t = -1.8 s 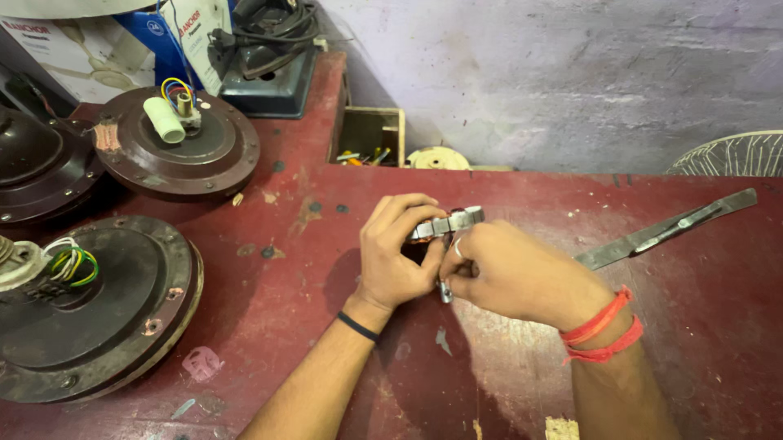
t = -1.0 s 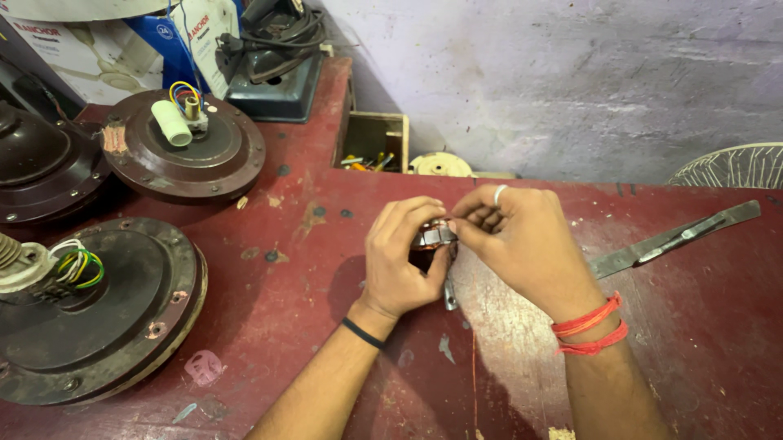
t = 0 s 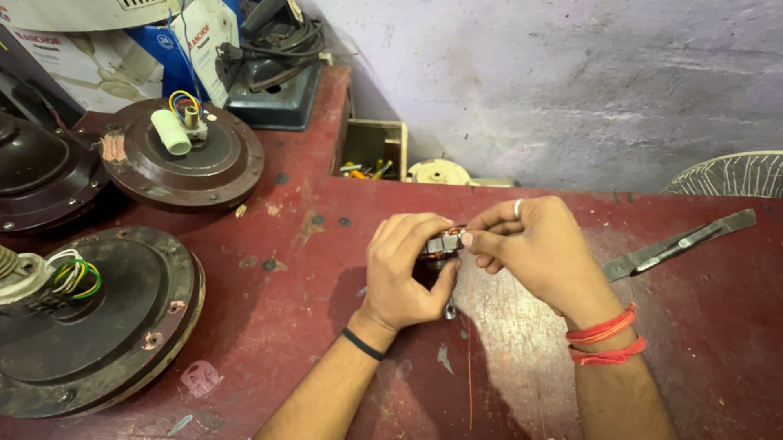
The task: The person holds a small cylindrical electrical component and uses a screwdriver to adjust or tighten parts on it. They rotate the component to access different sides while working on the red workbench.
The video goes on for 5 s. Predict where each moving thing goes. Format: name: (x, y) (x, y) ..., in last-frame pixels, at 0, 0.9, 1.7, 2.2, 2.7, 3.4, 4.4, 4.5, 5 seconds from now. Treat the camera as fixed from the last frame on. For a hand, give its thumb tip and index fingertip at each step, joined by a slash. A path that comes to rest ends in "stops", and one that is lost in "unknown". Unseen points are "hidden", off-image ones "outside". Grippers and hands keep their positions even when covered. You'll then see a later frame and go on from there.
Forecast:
thin copper wire: (469, 354) (488, 353) (488, 359) (489, 359) (488, 363) (501, 379) (465, 352) stops
right hand: (470, 237)/(471, 236) (476, 249)/(481, 253) (474, 279)/(480, 291) (480, 283)/(485, 300) (473, 288)/(478, 302) (487, 336)/(484, 312) (456, 234)/(458, 223) (457, 233)/(461, 222) (459, 223)/(466, 217)

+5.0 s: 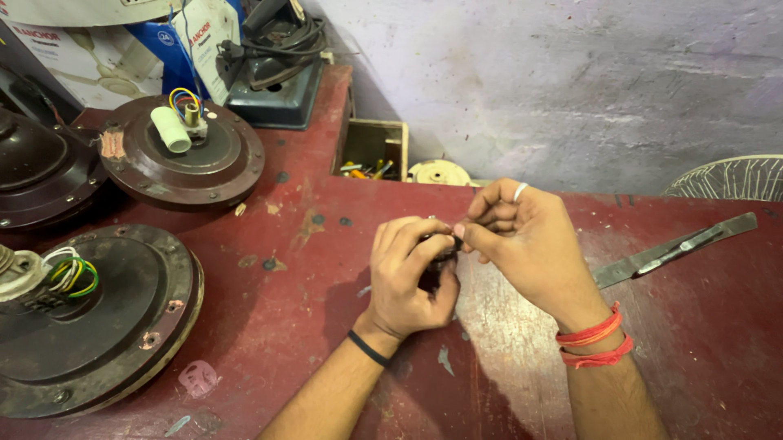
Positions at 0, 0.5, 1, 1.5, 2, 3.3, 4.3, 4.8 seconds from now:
thin copper wire: (469, 354) (465, 356) (474, 360) (468, 363) (486, 363) (489, 362) (488, 379) (466, 353)
left hand: (448, 263)/(450, 239) (441, 266)/(446, 238) (446, 260)/(444, 226) (457, 258)/(450, 228) (463, 257)/(451, 230) (451, 258)/(456, 219) (463, 259)/(450, 220) (452, 267)/(445, 231)
right hand: (462, 224)/(470, 219) (456, 224)/(465, 215) (468, 230)/(474, 220) (457, 254)/(474, 251) (473, 257)/(477, 262) (483, 281)/(485, 294) (479, 312)/(497, 313) (460, 240)/(453, 228)

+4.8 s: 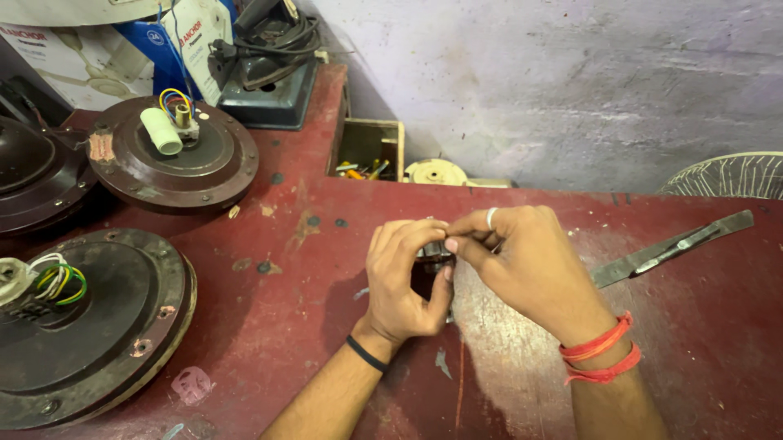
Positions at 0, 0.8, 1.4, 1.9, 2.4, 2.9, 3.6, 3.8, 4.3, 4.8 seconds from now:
thin copper wire: (461, 354) (460, 356) (469, 363) (472, 361) (479, 367) (478, 366) (489, 368) (470, 369) (474, 365) (481, 368)
right hand: (454, 241)/(448, 229) (451, 226)/(455, 220) (466, 247)/(464, 239) (476, 239)/(472, 233) (470, 257)/(476, 257) (467, 267)/(477, 273) (464, 292)/(472, 304) (468, 267)/(481, 266) (462, 263)/(454, 235) (454, 269)/(450, 234)

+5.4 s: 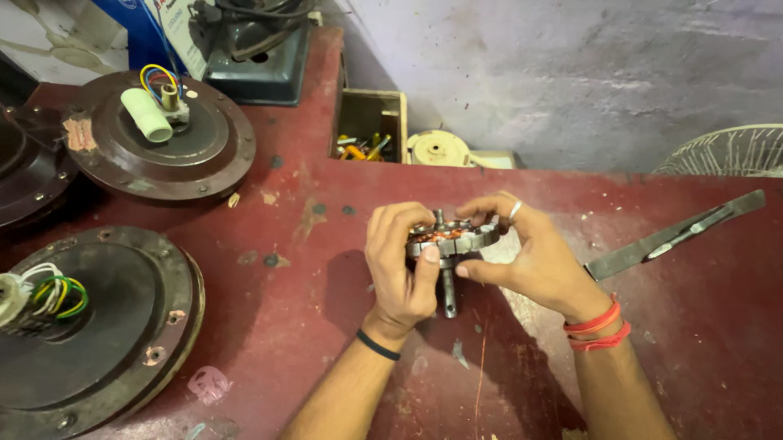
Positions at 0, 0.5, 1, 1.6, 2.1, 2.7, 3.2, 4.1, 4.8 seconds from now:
small metal motor stator with copper windings and shaft: (449, 242) (442, 253) (432, 249) (437, 245) (441, 259) (445, 240) stops
thin copper wire: (482, 361) (442, 348) (440, 339) (433, 351) (441, 379) (463, 388) (479, 367) (492, 365) (485, 323)
left hand: (438, 247)/(428, 221) (433, 250)/(427, 237) (427, 269)/(418, 241) (440, 254)/(437, 236) (443, 274)/(437, 247) (459, 263)/(467, 245) (432, 288)/(442, 278) (446, 261)/(447, 235) (444, 260)/(440, 227)
right hand: (462, 271)/(462, 221) (469, 281)/(482, 245) (440, 279)/(450, 271) (441, 279)/(444, 269) (423, 324)/(433, 318) (440, 323)/(453, 322) (470, 292)/(473, 289) (459, 222)/(461, 216) (475, 256)/(477, 242)

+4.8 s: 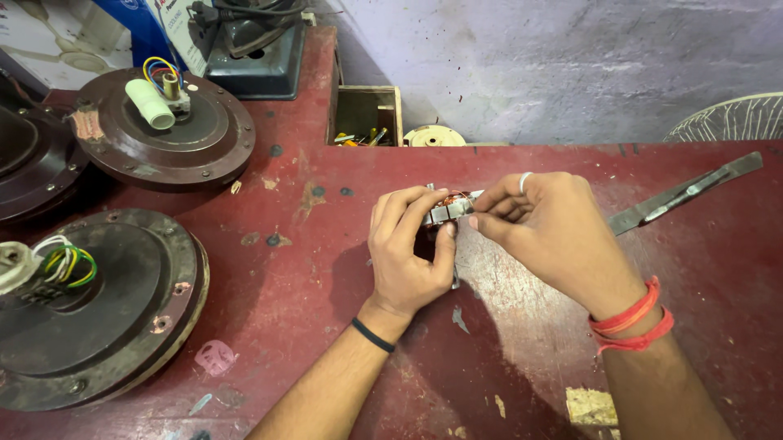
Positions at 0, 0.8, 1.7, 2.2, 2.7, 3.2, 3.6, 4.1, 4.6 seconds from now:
thin copper wire: (492, 287) (495, 291) (505, 319) (503, 317) (499, 313) (502, 327) (499, 332) (498, 355) (491, 336)
left hand: (448, 227)/(442, 193) (452, 230)/(451, 201) (443, 230)/(435, 201) (444, 229)/(437, 202) (452, 228)/(446, 202) (459, 225)/(453, 200) (454, 226)/(452, 202) (454, 226)/(450, 203) (464, 231)/(450, 201)
right hand: (479, 221)/(481, 207) (481, 242)/(487, 242) (459, 228)/(447, 194) (459, 225)/(451, 197) (470, 241)/(478, 228) (483, 241)/(483, 246) (488, 253)/(478, 256) (480, 288)/(472, 293) (478, 318)/(471, 319)

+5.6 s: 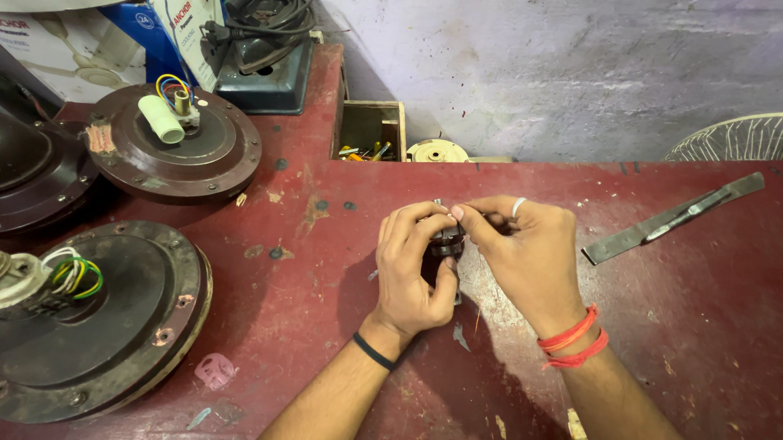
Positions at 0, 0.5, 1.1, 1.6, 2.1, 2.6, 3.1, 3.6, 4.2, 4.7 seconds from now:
small metal motor stator with copper windings and shaft: (447, 236) (449, 233) (446, 233) (444, 230) (453, 228) (457, 228) stops
thin copper wire: (478, 312) (482, 306) (484, 306) (489, 305) (493, 324) (498, 336) (493, 337) (500, 331) (505, 332) hidden
left hand: (444, 266)/(449, 222) (445, 267)/(450, 211) (444, 268)/(445, 217) (438, 248)/(439, 210) (453, 243)/(445, 214) (456, 243)/(455, 214) (463, 240)/(455, 216) (456, 245)/(451, 205) (455, 243)/(456, 212) (454, 240)/(456, 210)
right hand: (461, 209)/(463, 205) (466, 205)/(464, 203) (467, 206)/(464, 203) (461, 222)/(461, 215) (474, 251)/(480, 252) (482, 272)/(492, 279) (479, 272)/(489, 277) (468, 279)/(480, 267) (473, 241)/(471, 211) (471, 244)/(463, 214)

